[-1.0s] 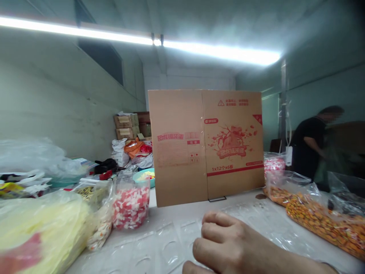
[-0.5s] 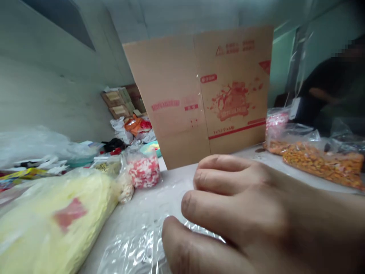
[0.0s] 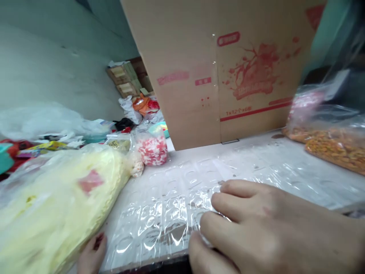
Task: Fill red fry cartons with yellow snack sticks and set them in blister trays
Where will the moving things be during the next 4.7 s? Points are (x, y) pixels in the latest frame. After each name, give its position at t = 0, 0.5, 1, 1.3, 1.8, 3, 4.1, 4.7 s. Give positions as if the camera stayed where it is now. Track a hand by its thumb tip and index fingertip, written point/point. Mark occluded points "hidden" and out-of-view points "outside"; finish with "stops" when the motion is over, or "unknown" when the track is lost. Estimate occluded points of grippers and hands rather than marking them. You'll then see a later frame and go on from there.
left hand: (106, 233)/(107, 234) (110, 237)/(108, 234) (108, 238)/(108, 234) (109, 235)/(110, 233) (119, 246)/(116, 236) (114, 241)/(117, 236) (162, 191)/(157, 186) (125, 230)/(120, 220)
right hand: (200, 253)/(220, 260) (195, 248)/(202, 257) unknown

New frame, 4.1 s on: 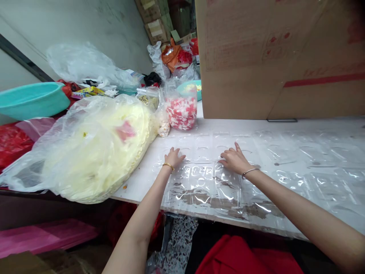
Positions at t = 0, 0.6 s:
left hand: (185, 156)/(180, 150) (151, 182)/(147, 171)
right hand: (220, 160)/(224, 161) (243, 216)/(236, 193)

